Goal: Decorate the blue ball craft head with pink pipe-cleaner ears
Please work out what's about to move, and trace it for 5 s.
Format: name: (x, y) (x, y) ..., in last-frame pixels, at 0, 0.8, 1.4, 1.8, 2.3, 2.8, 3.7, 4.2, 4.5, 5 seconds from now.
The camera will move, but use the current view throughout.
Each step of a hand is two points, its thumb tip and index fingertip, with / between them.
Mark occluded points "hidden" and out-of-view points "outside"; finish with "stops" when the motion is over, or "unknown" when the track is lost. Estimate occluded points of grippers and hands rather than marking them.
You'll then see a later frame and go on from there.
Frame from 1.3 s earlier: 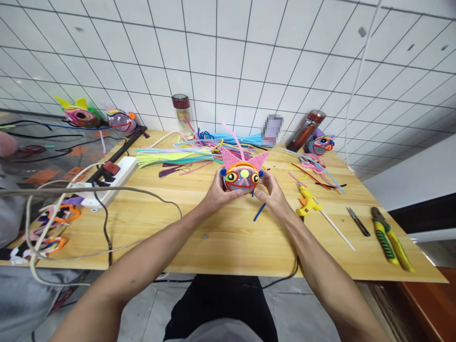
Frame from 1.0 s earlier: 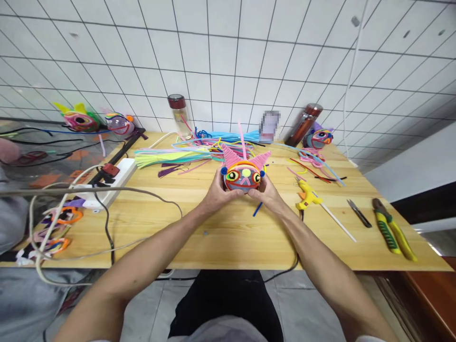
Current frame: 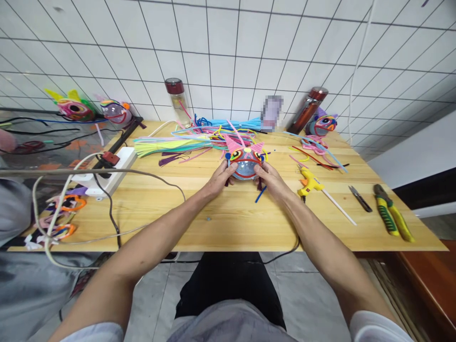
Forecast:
blue ball craft head with pink ears: (245, 163) (243, 165) (241, 165) (240, 163) (240, 163) (243, 164) (242, 165) (242, 165) (246, 164) (257, 148)
long pink pipe cleaner: (237, 133) (236, 134) (234, 134) (231, 131) (232, 131) (234, 132) (231, 134) (229, 135) (226, 134) (220, 136)
left hand: (238, 163)/(238, 165) (242, 167)/(239, 162) (230, 159)/(226, 158) (221, 156)/(220, 158) (223, 158)/(223, 160) (243, 174)/(242, 154) (243, 178)/(242, 160) (244, 177)/(240, 162) (240, 175)/(241, 164) (234, 166)/(233, 161)
right hand: (253, 166)/(252, 167) (249, 168)/(251, 169) (248, 168)/(254, 171) (249, 167)/(254, 169) (262, 162)/(267, 157) (250, 178)/(254, 181) (250, 179)/(254, 184) (252, 179)/(253, 180) (261, 171)/(263, 173) (278, 137)/(273, 139)

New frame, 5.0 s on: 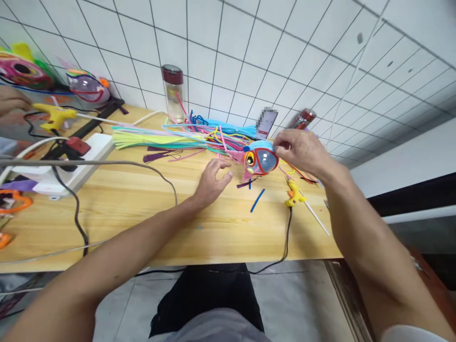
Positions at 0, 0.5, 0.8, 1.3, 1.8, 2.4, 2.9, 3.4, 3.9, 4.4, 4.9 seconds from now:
blue ball craft head with pink ears: (259, 159) (247, 158) (239, 161) (238, 160) (238, 161) (273, 124) (272, 124) (261, 139) (249, 153) (239, 161) (238, 159)
left hand: (232, 173)/(231, 168) (239, 177)/(244, 167) (239, 176)/(243, 170) (237, 175)/(242, 167) (238, 175)/(240, 172) (236, 171)/(233, 169) (238, 180)/(235, 181) (239, 181)/(235, 183) (241, 181)/(235, 168) (241, 179)/(240, 178) (235, 170)/(238, 165)
right hand: (279, 151)/(275, 153) (265, 142)/(261, 147) (258, 144)/(255, 148) (253, 141)/(249, 145) (252, 142)/(249, 146) (289, 99)/(285, 105) (292, 97)/(287, 103) (274, 115)/(271, 120) (261, 132)/(257, 138) (251, 140)/(249, 146) (254, 143)/(253, 146)

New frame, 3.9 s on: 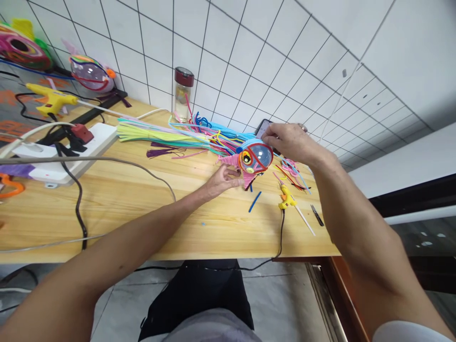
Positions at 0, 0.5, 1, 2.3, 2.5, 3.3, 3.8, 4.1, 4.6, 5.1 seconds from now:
blue ball craft head with pink ears: (255, 157) (246, 163) (244, 161) (241, 163) (243, 165) (243, 173) (243, 175) (243, 175) (243, 175) (247, 176)
long pink pipe cleaner: hidden hidden hidden (235, 142) (237, 143) (241, 150) stops
left hand: (246, 182)/(237, 170) (247, 179)/(243, 179) (242, 170)/(242, 167) (237, 170)/(230, 164) (239, 173)/(232, 165) (243, 187)/(232, 164) (242, 188)/(233, 167) (241, 188)/(233, 166) (242, 190)/(232, 166) (244, 183)/(232, 162)
right hand: (266, 139)/(262, 144) (257, 145)/(254, 150) (258, 148)/(257, 151) (249, 172)/(247, 167) (249, 173)/(247, 165) (247, 183)/(246, 170) (248, 184)/(247, 170) (247, 184)/(246, 170) (250, 182)/(247, 173) (255, 178)/(252, 171)

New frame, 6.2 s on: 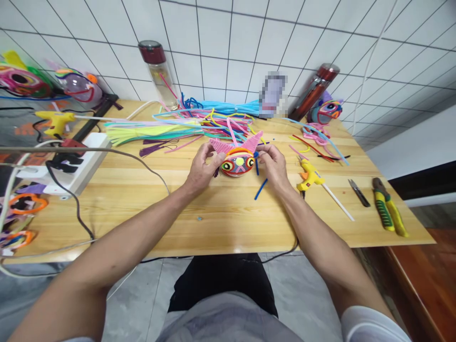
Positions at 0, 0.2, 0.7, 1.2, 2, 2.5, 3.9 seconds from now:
blue ball craft head with pink ears: (237, 162) (237, 162) (234, 162) (232, 159) (238, 162) (238, 162) (232, 174)
long pink pipe cleaner: (232, 133) (232, 131) (232, 131) (241, 115) (299, 23) (312, 19) (259, 117)
right hand: (259, 153)/(256, 150) (260, 149)/(259, 147) (231, 128)/(243, 134) (236, 119)/(241, 123) (259, 56)/(259, 78) (266, 44)/(270, 65) (248, 139)/(251, 140)

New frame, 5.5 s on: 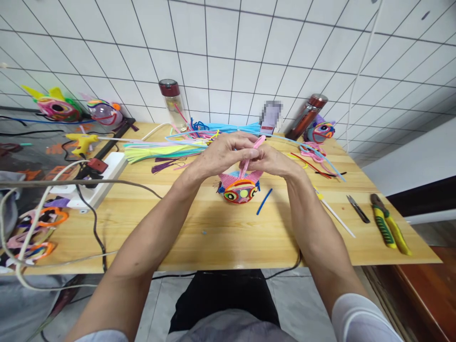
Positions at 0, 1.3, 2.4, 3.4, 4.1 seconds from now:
long pink pipe cleaner: (255, 147) (248, 131) (240, 146) (240, 128) (248, 125)
left hand: (264, 153)/(254, 164) (258, 145)/(244, 150) (247, 149)/(248, 148) (233, 176)/(234, 156) (244, 188)/(237, 161)

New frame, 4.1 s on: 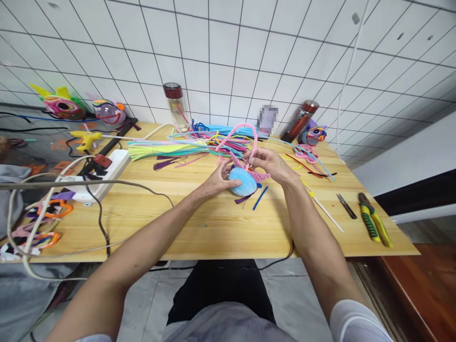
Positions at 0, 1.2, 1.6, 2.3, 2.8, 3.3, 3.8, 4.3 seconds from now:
blue ball craft head with pink ears: (242, 181) (248, 186) (254, 191) (258, 191) (254, 183) (249, 174) (236, 167) (227, 162)
long pink pipe cleaner: (246, 126) (272, 208) (274, 213) (247, 167) (246, 155) (239, 151) (222, 160) (206, 164)
yellow hot glue gun: hidden (300, 189) (301, 188) (324, 195) (297, 182) (293, 183) (288, 181) (265, 166)
left hand: (242, 184)/(236, 160) (246, 189)/(240, 168) (254, 216)/(248, 199) (257, 182)/(253, 187) (252, 157)/(244, 160) (246, 153)/(238, 156) (231, 154)/(224, 161) (222, 162)/(212, 164)
right hand: (247, 162)/(245, 161) (302, 191)/(305, 203) (293, 189)/(304, 199) (315, 204)/(308, 196) (293, 188)/(282, 186) (288, 189)/(278, 189) (283, 187)/(273, 187) (263, 173)/(255, 176)

